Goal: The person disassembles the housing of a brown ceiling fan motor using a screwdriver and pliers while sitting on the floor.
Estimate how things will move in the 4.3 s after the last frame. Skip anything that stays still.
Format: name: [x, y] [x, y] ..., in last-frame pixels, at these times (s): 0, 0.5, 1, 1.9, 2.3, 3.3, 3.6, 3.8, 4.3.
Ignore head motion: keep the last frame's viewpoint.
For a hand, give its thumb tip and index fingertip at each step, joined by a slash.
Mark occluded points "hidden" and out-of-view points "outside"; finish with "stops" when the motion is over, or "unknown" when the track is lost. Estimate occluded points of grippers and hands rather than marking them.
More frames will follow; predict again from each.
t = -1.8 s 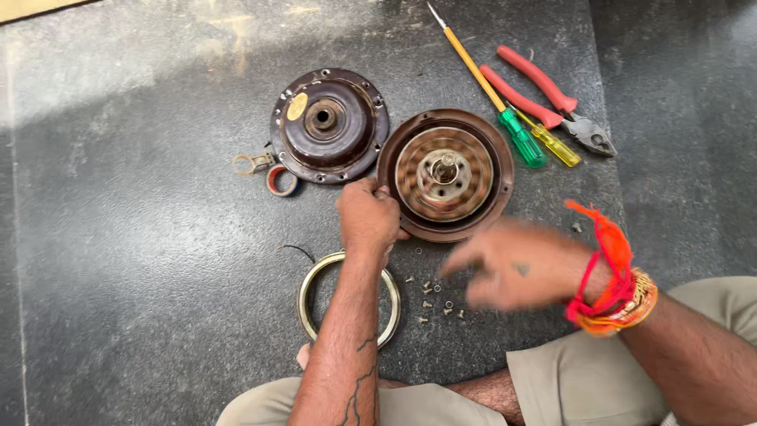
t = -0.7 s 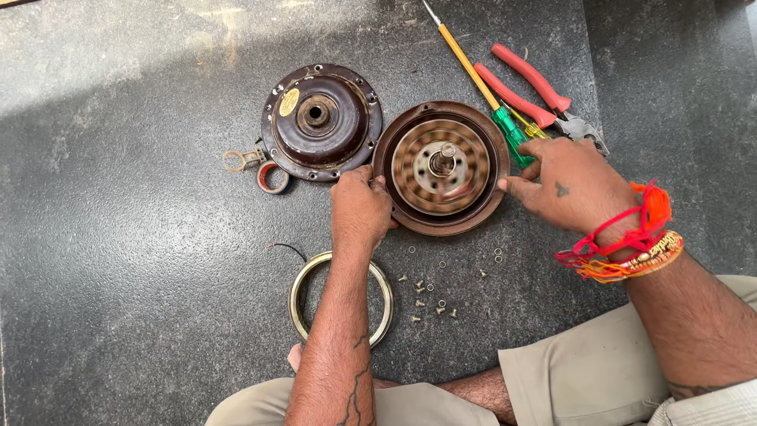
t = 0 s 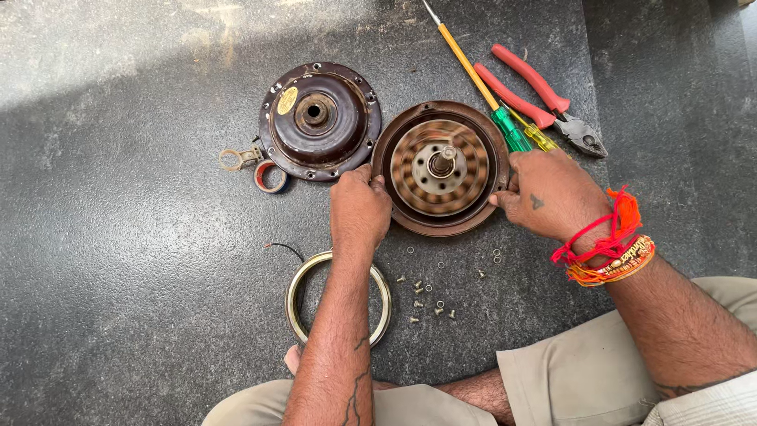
right hand: [492, 199]/[517, 190] [470, 198]/[481, 103] [459, 215]/[477, 146] [447, 231]/[486, 161] [464, 217]/[494, 136] [448, 256]/[431, 178] [467, 244]/[459, 187] [473, 199]/[477, 148] [463, 216]/[468, 174]

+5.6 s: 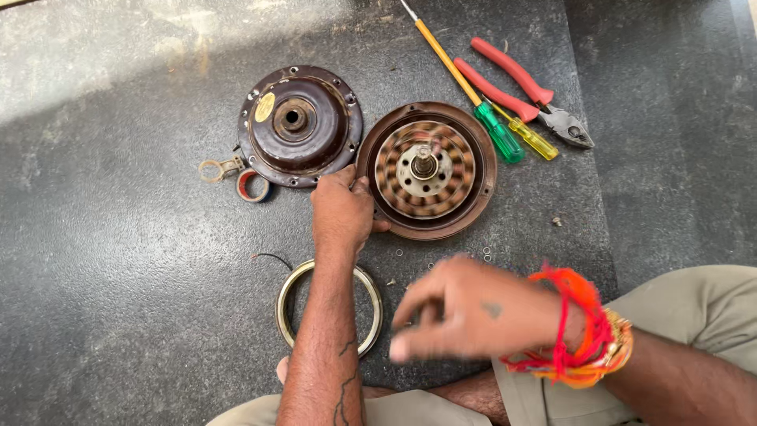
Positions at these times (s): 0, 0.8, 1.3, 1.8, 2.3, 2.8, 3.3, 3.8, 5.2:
brown fan motor housing with copper stator: [426, 170] [423, 172] [425, 172] [422, 161] [429, 125] [434, 128] [436, 121] [431, 129] [442, 144]
left hand: [366, 175]/[370, 164] [368, 175]/[374, 167] [374, 168]/[372, 167] [374, 153]/[372, 159] [415, 139]/[398, 134] [414, 133]/[391, 108] [417, 135]/[393, 115] [406, 135]/[380, 122] [435, 157]/[422, 119]
right hand: [406, 374]/[411, 355] [425, 181]/[416, 137] [431, 164]/[447, 142] [462, 150]/[466, 137] [484, 177]/[477, 151] [459, 171]/[475, 173] [458, 166]/[464, 178] [450, 168]/[463, 184] [544, 133]/[574, 99]

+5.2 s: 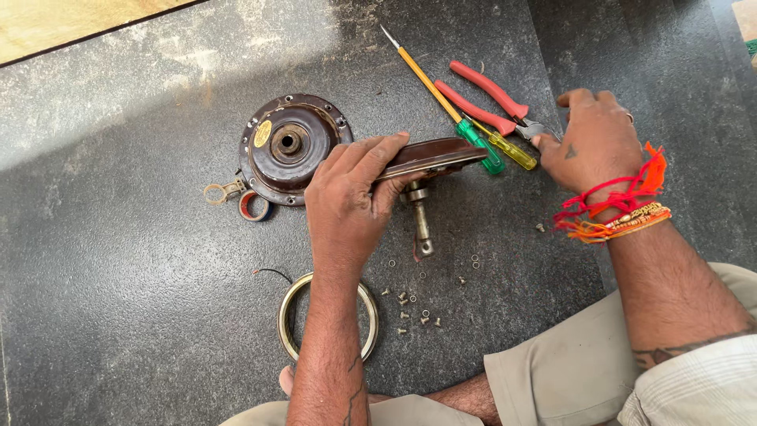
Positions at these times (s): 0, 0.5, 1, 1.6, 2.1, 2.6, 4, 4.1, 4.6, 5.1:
brown fan motor housing with copper stator: [423, 160] [399, 133] [399, 154] [401, 158] [400, 158] [397, 157] [392, 140] [390, 140] [384, 162] [387, 167]
long screwdriver with green handle and yellow shaft: [446, 105] [442, 94] [457, 101] [457, 101] [459, 105] [454, 114] [545, 227] [545, 230] [522, 211] [539, 205]
small yellow screwdriver: [503, 144] [484, 126] [472, 137] stops
left hand: [417, 172]/[403, 137] [414, 168]/[339, 113] [355, 187]/[345, 168] [379, 187]/[344, 154] [382, 169]/[347, 156] [390, 178]/[342, 157] [435, 197]/[356, 109] [436, 196]/[356, 109] [429, 172]/[369, 105] [407, 142]/[362, 124]
right hand: [530, 140]/[558, 106] [504, 147]/[533, 136] [493, 154]/[522, 141] [458, 175]/[475, 154] [474, 163]/[478, 149] [466, 196]/[468, 134] [584, 262]/[578, 221] [565, 263]/[568, 226] [556, 231]/[560, 207] [574, 228]/[560, 197]

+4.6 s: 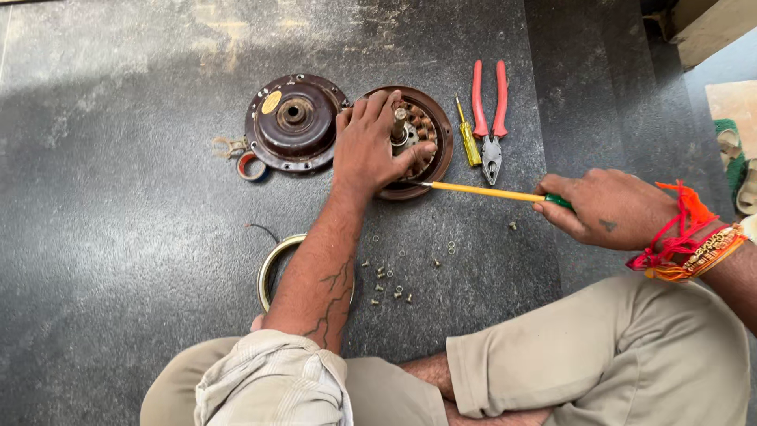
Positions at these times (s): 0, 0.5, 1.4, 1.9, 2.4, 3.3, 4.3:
brown fan motor housing with copper stator: [399, 142] [400, 148] [405, 148] [408, 153] [408, 153] [418, 156] [414, 161]
long screwdriver with green handle and yellow shaft: [511, 194] [529, 187] [544, 189] [559, 164] [555, 173] [569, 178] [540, 188]
left hand: [437, 153]/[393, 95] [421, 127]/[384, 110] [410, 124]/[402, 100] [413, 128]/[402, 105] [415, 137]/[405, 109] [436, 151]/[403, 114] [429, 162]/[387, 124]
right hand: [538, 211]/[543, 197] [553, 211]/[544, 190] [566, 218]/[561, 196] [579, 188]/[574, 164] [583, 199]/[576, 174] [585, 205]/[591, 184] [565, 206]/[564, 186]

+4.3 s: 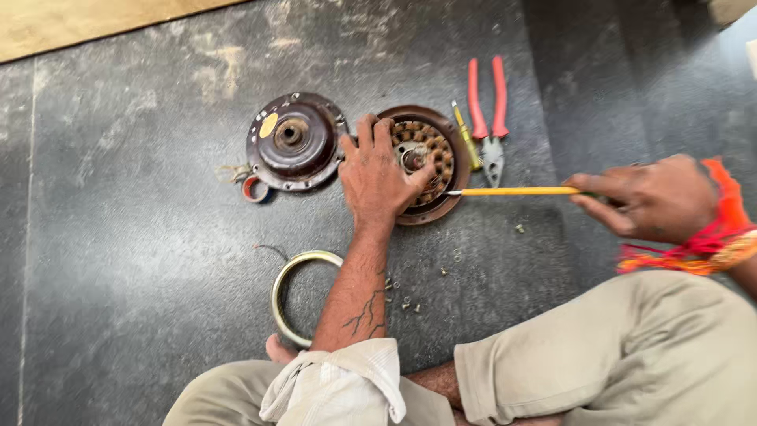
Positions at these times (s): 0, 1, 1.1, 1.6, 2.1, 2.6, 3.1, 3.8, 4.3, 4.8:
brown fan motor housing with copper stator: [414, 164] [423, 160] [423, 160] [430, 150] [432, 141] [410, 143] [437, 136] [418, 154] [413, 168] [413, 155]
long screwdriver with green handle and yellow shaft: [544, 191] [516, 128] [514, 131] [503, 125] stops
left hand: [430, 164]/[384, 128] [432, 150]/[400, 116] [430, 147]/[396, 116] [407, 132]/[403, 136] [391, 130]/[408, 151] [402, 176]/[386, 155] [365, 169]/[353, 155] [380, 153]/[376, 134] [350, 149]/[346, 152] [354, 145]/[363, 136]
right hand: [576, 204]/[575, 182] [512, 174]/[533, 156] [508, 178]/[533, 163] [460, 153]/[456, 127] [455, 178]/[460, 112] [444, 185]/[438, 119] [476, 160]/[477, 101] [468, 154]/[458, 132] [479, 163]/[468, 126] [467, 147]/[445, 132]

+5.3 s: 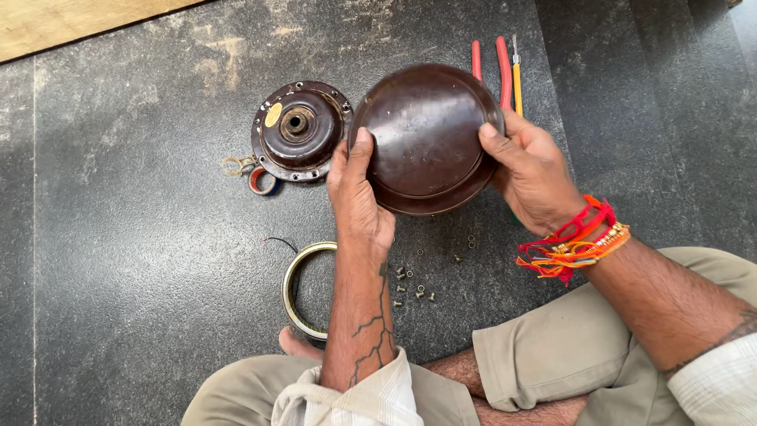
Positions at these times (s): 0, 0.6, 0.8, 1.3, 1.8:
brown fan motor housing with copper stator: [426, 140] [427, 135] [424, 149] [430, 183] [420, 185]
left hand: [362, 136]/[363, 126] [363, 143]/[361, 132] [376, 136]/[361, 128] [343, 137]/[357, 135] [360, 154]/[363, 194]
right hand: [489, 129]/[466, 109] [490, 138]/[470, 108] [459, 172]/[463, 124] [452, 217]/[472, 177] [472, 171]/[478, 162]

